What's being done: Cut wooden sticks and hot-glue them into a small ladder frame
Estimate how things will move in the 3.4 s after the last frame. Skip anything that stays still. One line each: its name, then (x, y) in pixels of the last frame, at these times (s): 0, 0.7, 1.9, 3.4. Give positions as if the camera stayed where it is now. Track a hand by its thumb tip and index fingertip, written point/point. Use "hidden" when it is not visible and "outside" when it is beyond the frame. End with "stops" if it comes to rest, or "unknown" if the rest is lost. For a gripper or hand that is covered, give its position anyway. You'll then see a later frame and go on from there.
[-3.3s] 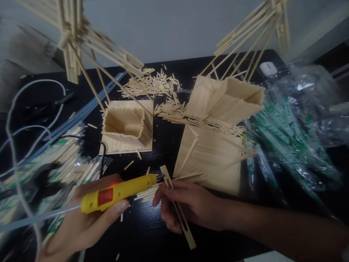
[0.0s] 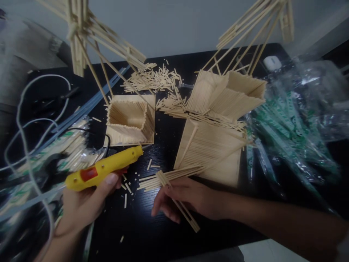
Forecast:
yellow hot glue gun: (106, 167) (101, 157) (93, 159) (94, 174)
narrow wooden stick ladder frame: (178, 202) (162, 232) (146, 223) (166, 196)
left hand: (116, 173)/(118, 178) (108, 168)/(123, 170) (113, 168)/(117, 162) (94, 186)/(109, 175)
right hand: (164, 184)/(156, 215) (159, 210)/(155, 212) (157, 246)/(143, 236) (162, 197)/(156, 195)

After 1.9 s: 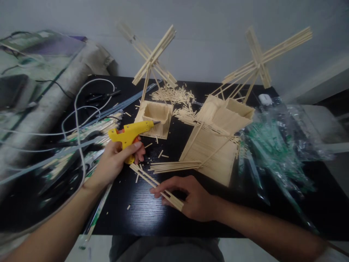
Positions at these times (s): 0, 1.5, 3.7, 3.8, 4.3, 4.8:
yellow hot glue gun: (130, 135) (131, 143) (130, 150) (132, 149) (139, 152) (139, 152)
narrow wooden stick ladder frame: (156, 187) (173, 173) stops
left hand: (141, 143)/(141, 143) (131, 149)/(137, 148) (134, 153)/(133, 154) (137, 155)/(138, 157) (145, 155)/(141, 161) unknown
right hand: (161, 205)/(154, 193) (170, 173)/(166, 171) (172, 173)/(166, 172) stops

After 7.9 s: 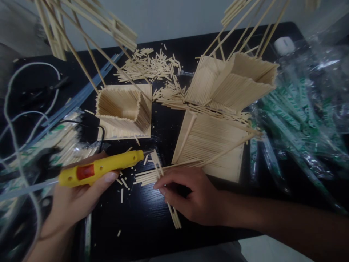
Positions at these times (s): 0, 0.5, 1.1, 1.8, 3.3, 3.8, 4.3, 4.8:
yellow hot glue gun: (103, 167) (101, 168) (99, 171) (102, 170) (88, 143) (60, 93) (104, 100) (89, 106)
narrow wooden stick ladder frame: (165, 189) (165, 189) (165, 189) (165, 194) (165, 195) (164, 202) (166, 203) (160, 209)
left hand: (112, 170)/(112, 166) (113, 170)/(112, 170) (112, 173)/(113, 176) (112, 175)/(112, 176) (103, 163)/(99, 155) (62, 122)/(61, 111) (92, 107)/(93, 97) (132, 169)/(136, 177)
right hand: (163, 191)/(155, 192) (163, 189)/(155, 192) (163, 191)/(155, 193) (161, 192)/(153, 196) (161, 193)/(154, 196) (157, 203)/(162, 198) (156, 202)/(160, 201) (152, 216)/(170, 188)

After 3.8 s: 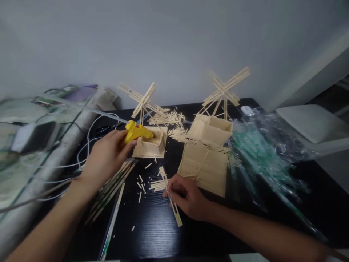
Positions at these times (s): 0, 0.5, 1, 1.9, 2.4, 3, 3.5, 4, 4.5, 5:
yellow hot glue gun: (136, 132) (148, 135) (142, 137) stops
narrow wooden stick ladder frame: (171, 196) (171, 200) (168, 197) (157, 196) (152, 193) stops
left hand: (136, 142)/(131, 138) (144, 138)/(143, 134) (156, 170)/(155, 179) (160, 176)/(155, 189) (159, 173)/(151, 187) stops
right hand: (166, 196)/(170, 194) (166, 197)/(168, 198) (165, 193)/(175, 189) (164, 190)/(179, 199) (261, 124)/(277, 150) (236, 112)/(237, 112) (232, 114)/(235, 114) (248, 112)/(247, 109) (223, 169)/(240, 191) (168, 209)/(160, 209)

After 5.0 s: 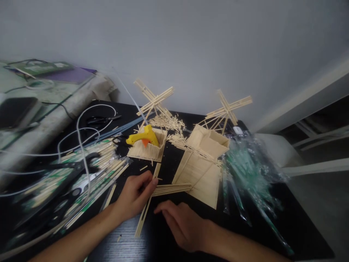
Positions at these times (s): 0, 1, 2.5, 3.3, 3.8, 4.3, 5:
narrow wooden stick ladder frame: (148, 199) (163, 202) (163, 197) stops
left hand: (157, 179)/(146, 193) (166, 195)/(155, 205) (144, 186)/(140, 194) (151, 170)/(153, 166) (154, 173)/(150, 173) (154, 176)/(139, 206) (162, 184)/(160, 186)
right hand: (163, 217)/(153, 216) (161, 212)/(165, 223) (161, 209)/(161, 222) (161, 210)/(160, 222) (161, 210)/(161, 222) (161, 210)/(162, 223) (161, 211)/(165, 224)

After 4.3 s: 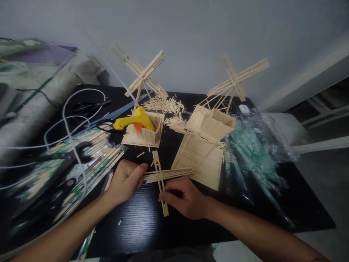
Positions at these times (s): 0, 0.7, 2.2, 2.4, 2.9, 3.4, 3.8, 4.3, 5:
narrow wooden stick ladder frame: (160, 183) (160, 184) (153, 172) (153, 171) (153, 171) (152, 171) (152, 171) (151, 172) (152, 169)
left hand: (149, 162)/(136, 193) (159, 170)/(157, 172) (151, 157)/(150, 165) (153, 158)/(151, 165) (157, 162)/(154, 170) (157, 163)/(154, 172) (157, 163)/(154, 171) (152, 159)/(153, 168) (155, 164)/(155, 169)
right hand: (159, 195)/(161, 207) (159, 197)/(165, 208) (160, 202)/(173, 210) (159, 201)/(173, 208) (159, 202)/(173, 208) (158, 203)/(169, 209) (158, 205)/(170, 209) (161, 200)/(163, 204) (159, 198)/(174, 204)

